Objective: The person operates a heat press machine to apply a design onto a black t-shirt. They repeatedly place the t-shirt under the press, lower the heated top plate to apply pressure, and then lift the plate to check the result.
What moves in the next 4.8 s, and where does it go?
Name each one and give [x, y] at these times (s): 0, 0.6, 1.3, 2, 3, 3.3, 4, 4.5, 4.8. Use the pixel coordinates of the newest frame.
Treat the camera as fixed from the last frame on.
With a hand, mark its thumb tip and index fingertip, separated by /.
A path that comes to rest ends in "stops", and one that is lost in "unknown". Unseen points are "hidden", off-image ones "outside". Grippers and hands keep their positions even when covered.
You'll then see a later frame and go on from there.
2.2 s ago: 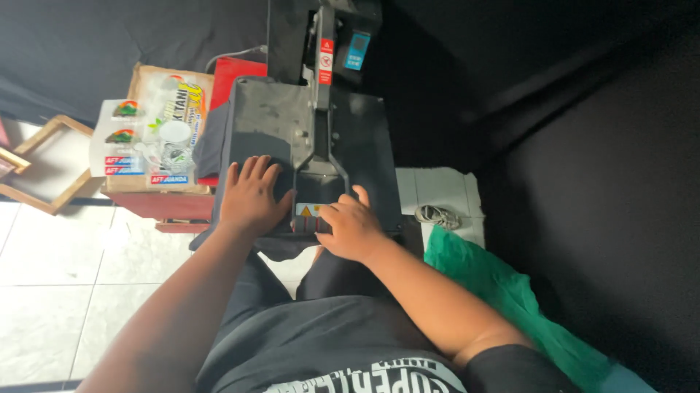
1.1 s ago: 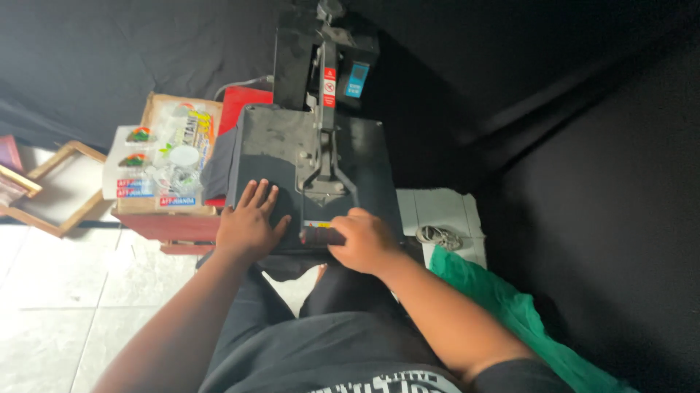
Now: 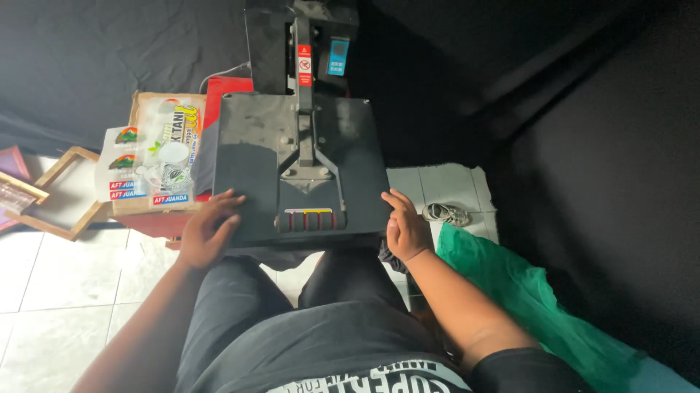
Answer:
black heat press top plate with lever handle: [300, 164] [299, 162] [299, 146] [313, 105] [308, 101] stops
left hand: [238, 219]/[240, 208] [219, 235]/[224, 229] [210, 205]/[214, 201] [187, 107]/[195, 105] [278, 214]/[263, 185] [275, 217]/[264, 191] [268, 218]/[264, 195] stops
right hand: [393, 218]/[392, 222] [396, 218]/[393, 223] [420, 189]/[405, 192] [457, 107]/[433, 114] [354, 212]/[346, 181] [356, 211]/[347, 186] stops

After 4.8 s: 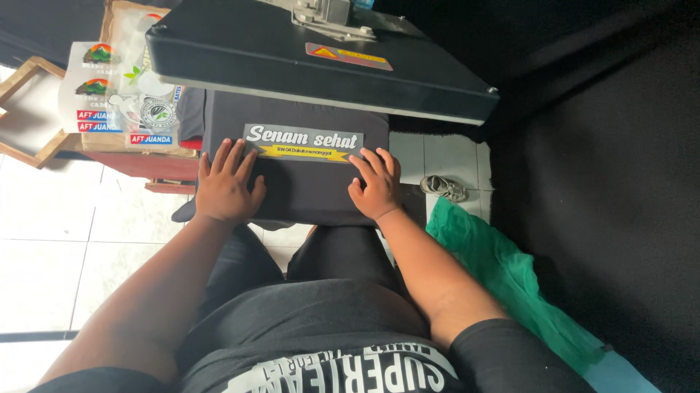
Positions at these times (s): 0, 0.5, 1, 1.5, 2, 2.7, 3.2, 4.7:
left hand: [260, 178]/[255, 150] [261, 178]/[255, 149] [260, 178]/[254, 147] [261, 178]/[251, 145] [261, 179]/[249, 147] [262, 176]/[247, 137] [291, 219]/[286, 178] [242, 185]/[213, 150]
right hand: [358, 180]/[352, 158] [358, 180]/[353, 158] [358, 180]/[354, 157] [358, 180]/[355, 157] [358, 180]/[355, 157] [358, 177]/[357, 153] [329, 211]/[327, 179] [384, 179]/[394, 158]

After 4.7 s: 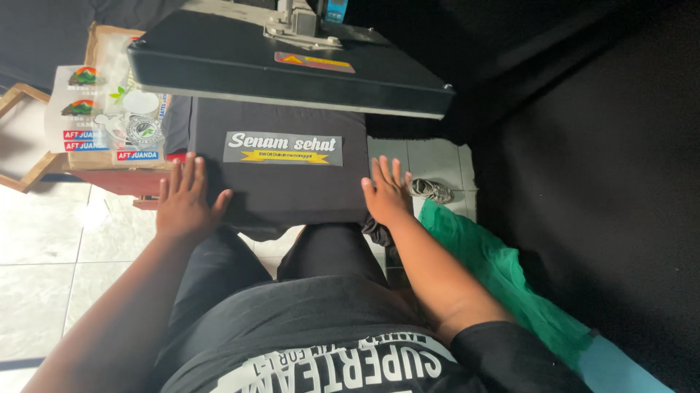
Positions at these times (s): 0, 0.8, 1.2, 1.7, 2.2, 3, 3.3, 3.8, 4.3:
black heat press top plate with lever handle: [292, 53] [305, 50] [293, 88] [286, 121] [286, 128] [286, 124] [287, 122] [284, 123] [289, 126]
left hand: [229, 193]/[199, 161] [174, 8]/[139, 59] [189, 109]/[168, 140] [206, 189]/[183, 208] [208, 193]/[180, 211] [272, 161]/[256, 130] [274, 160]/[263, 128] stops
right hand: [365, 180]/[374, 160] [442, 64]/[446, 116] [412, 131]/[429, 173] [378, 186]/[388, 207] [379, 192]/[386, 205] [331, 163]/[337, 135] [329, 162]/[326, 130] [329, 162]/[339, 131] [316, 167]/[332, 129]

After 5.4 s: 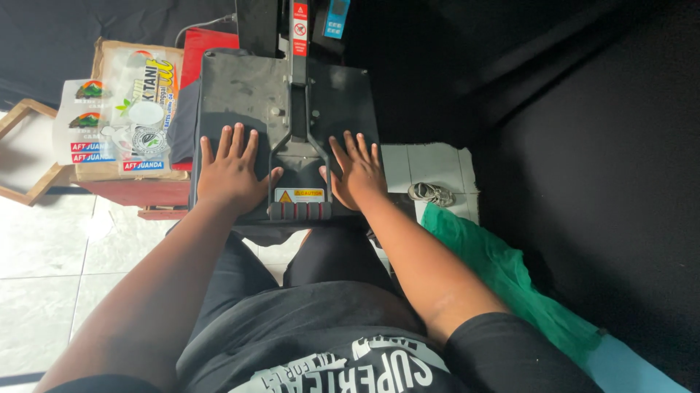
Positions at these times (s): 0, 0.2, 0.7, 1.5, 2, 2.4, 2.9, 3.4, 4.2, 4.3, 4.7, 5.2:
left hand: [282, 169]/[252, 129] [281, 171]/[252, 124] [281, 169]/[266, 136] [280, 168]/[263, 134] [282, 173]/[263, 135] [280, 169]/[255, 120] [279, 168]/[261, 130] [279, 169]/[264, 135] [279, 167]/[265, 134] [280, 168]/[265, 135] [280, 168]/[262, 129] [280, 166]/[265, 134]

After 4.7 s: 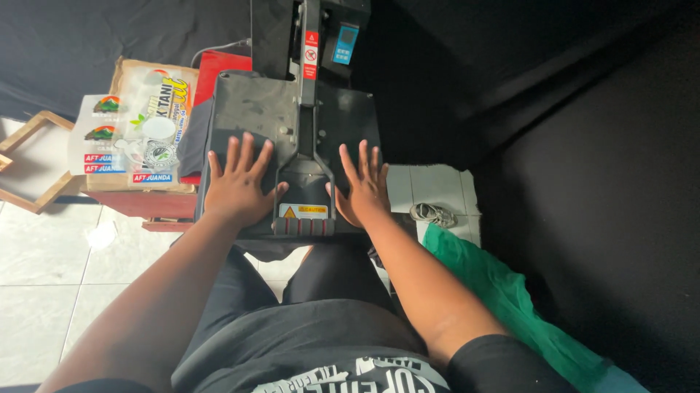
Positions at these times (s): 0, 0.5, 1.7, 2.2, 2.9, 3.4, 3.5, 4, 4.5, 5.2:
left hand: [286, 185]/[271, 148] [286, 183]/[273, 153] [286, 184]/[271, 151] [285, 184]/[271, 153] [265, 202]/[250, 202] [274, 195]/[260, 163] [275, 196]/[259, 163] [274, 199]/[260, 168] [322, 242]/[317, 214] [311, 241]/[311, 219]
right hand: [331, 188]/[341, 149] [329, 187]/[333, 158] [329, 186]/[335, 154] [328, 186]/[332, 159] [344, 179]/[347, 182] [289, 237]/[294, 213] [297, 233]/[303, 220] [356, 203]/[361, 175] [373, 210]/[361, 201] [387, 225]/[382, 226]

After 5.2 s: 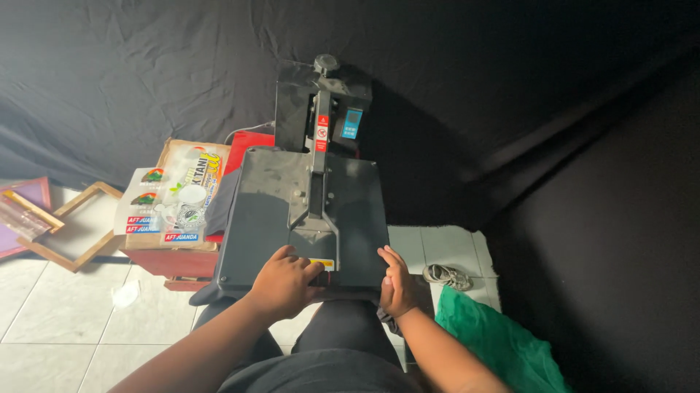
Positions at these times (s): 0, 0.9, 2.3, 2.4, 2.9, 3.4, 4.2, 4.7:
black heat press top plate with lever handle: [307, 217] [306, 217] [305, 211] [307, 212] [309, 190] [319, 168] [319, 158] [319, 158]
left hand: [317, 293]/[318, 271] [233, 268]/[235, 248] [220, 272]/[224, 270] [219, 268]/[226, 259] [214, 218]/[228, 198] [216, 162]/[228, 162] [224, 207]/[206, 189] [273, 268]/[268, 240]
right hand: [388, 276]/[384, 278] [388, 278]/[382, 272] [390, 274]/[383, 264] [393, 271]/[384, 255] [418, 231]/[402, 225] [436, 184]/[414, 180] [410, 219]/[412, 220] [350, 269]/[346, 241]

